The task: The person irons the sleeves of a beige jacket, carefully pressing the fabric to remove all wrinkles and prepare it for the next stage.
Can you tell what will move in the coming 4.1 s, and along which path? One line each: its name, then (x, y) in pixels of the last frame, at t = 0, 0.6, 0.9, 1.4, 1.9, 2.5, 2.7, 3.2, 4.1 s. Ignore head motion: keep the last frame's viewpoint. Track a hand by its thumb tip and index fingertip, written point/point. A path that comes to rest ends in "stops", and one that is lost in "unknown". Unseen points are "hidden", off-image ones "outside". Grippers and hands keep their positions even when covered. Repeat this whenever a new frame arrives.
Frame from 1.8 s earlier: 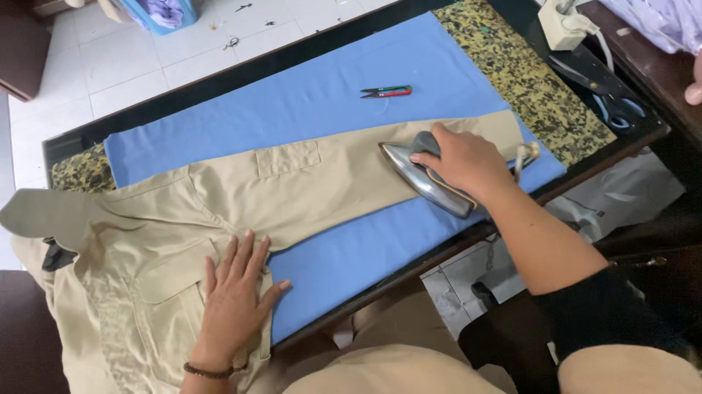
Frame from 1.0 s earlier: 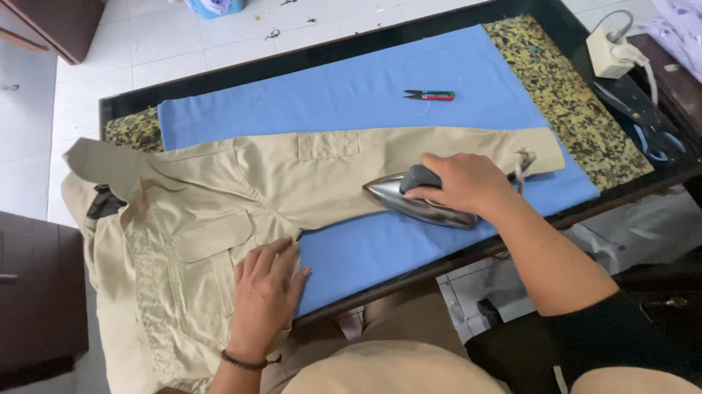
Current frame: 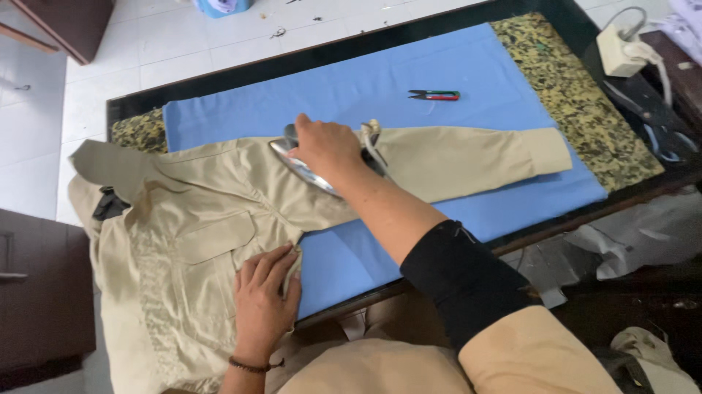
grey clothes iron: (318, 164) (433, 155) (467, 152) (480, 137) (509, 102) (507, 83) (518, 85) stops
beige jacket: (230, 222) (230, 224) (237, 220) (229, 225) (232, 222) (229, 222) (245, 229) (234, 257) (264, 298)
left hand: (294, 274)/(296, 256) (293, 273)/(296, 255) (293, 273)/(297, 253) (296, 279)/(294, 255) (150, 224)/(99, 210) (131, 187)/(130, 201) (230, 195)/(218, 172) (156, 241)/(95, 213) (315, 310)/(328, 319)
right hand: (287, 155)/(308, 135) (412, 133)/(444, 115) (448, 128)/(483, 116) (462, 111)/(499, 98) (484, 72)/(522, 96) (498, 58)/(530, 18) (366, 117)/(369, 94) (314, 228)/(311, 229) (447, 271)/(432, 252)

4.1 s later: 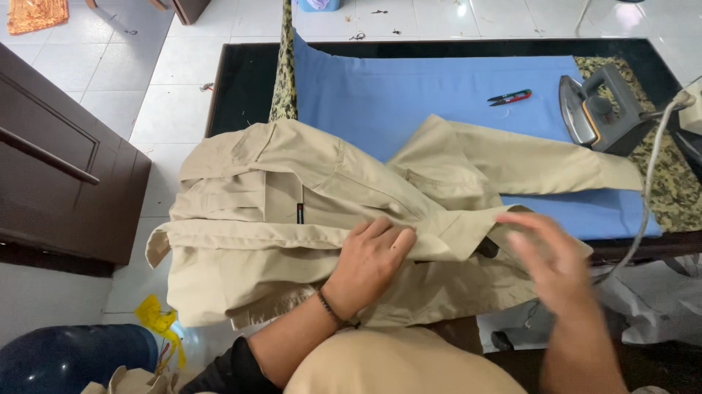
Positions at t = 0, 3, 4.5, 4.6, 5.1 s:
beige jacket: (351, 213) (508, 249) (478, 214) (482, 220) (476, 212)
red and green thread snips: (510, 97) (510, 97) (430, 135) (399, 167) (382, 184)
left hand: (389, 237)/(401, 245) (243, 187)/(245, 182) (360, 179)/(358, 181) stops
right hand: (514, 236)/(502, 220) (627, 173)/(644, 166) (432, 144)/(421, 136) (402, 167)/(398, 166) (382, 184)/(391, 187)

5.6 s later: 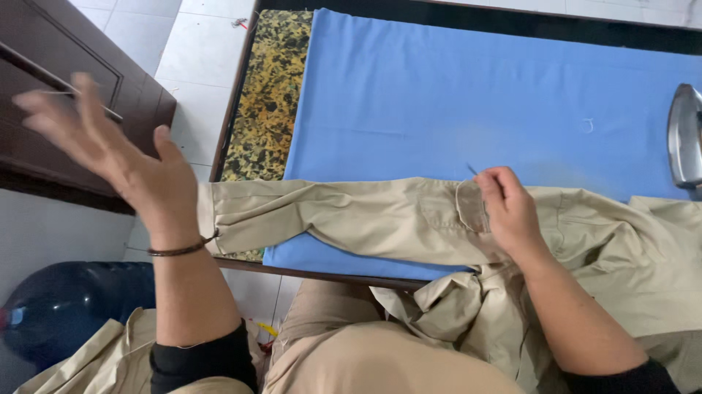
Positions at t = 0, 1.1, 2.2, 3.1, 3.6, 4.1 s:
beige jacket: (526, 252) (549, 261) (539, 270) (541, 269) (547, 267) (521, 259)
red and green thread snips: (479, 178) (492, 189) (524, 228) (511, 229) (512, 221) (492, 85)
left hand: (153, 111)/(116, 102) (449, 154)/(444, 158) (489, 205)/(481, 204) (494, 209)/(484, 208) (491, 190)/(484, 196) (363, 171)/(360, 150)
right hand: (484, 177)/(478, 180) (490, 185)/(488, 189) (510, 225)/(519, 224) (502, 231)/(513, 231) (504, 220)/(513, 220) (534, 125)/(548, 105)

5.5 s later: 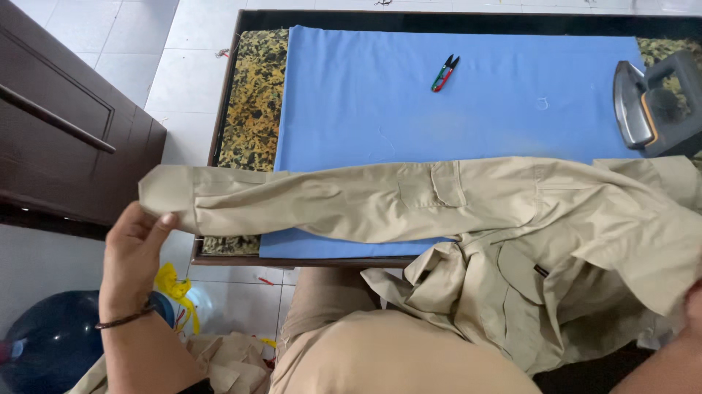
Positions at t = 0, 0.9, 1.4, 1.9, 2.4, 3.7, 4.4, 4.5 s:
beige jacket: (516, 235) (556, 251) (538, 243) (537, 244) (537, 249) (503, 249) (528, 239) (528, 239)
left hand: (172, 216)/(167, 223) (171, 182)/(162, 167) (191, 188)/(180, 160) (194, 186)/(182, 159) (191, 184)/(178, 162) (272, 195)/(260, 186) (244, 199)/(191, 109) (249, 195)/(238, 141)

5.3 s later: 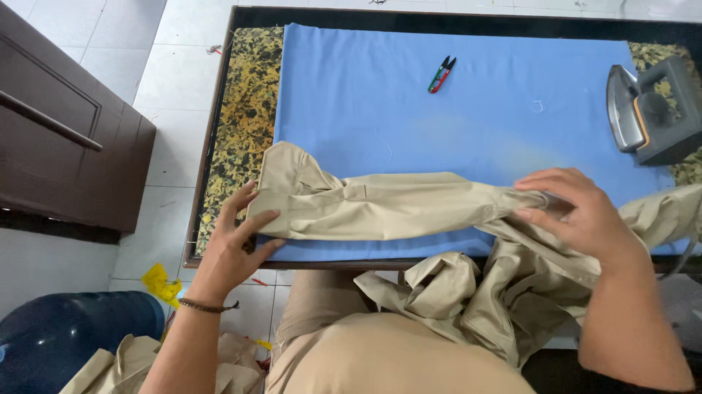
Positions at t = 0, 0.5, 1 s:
beige jacket: (505, 246) (487, 225) (494, 229)
left hand: (276, 241)/(277, 215) (273, 227)/(261, 209) (270, 207)/(267, 208)
right hand: (520, 212)/(515, 189) (294, 177)/(286, 161) (302, 191)/(282, 193)

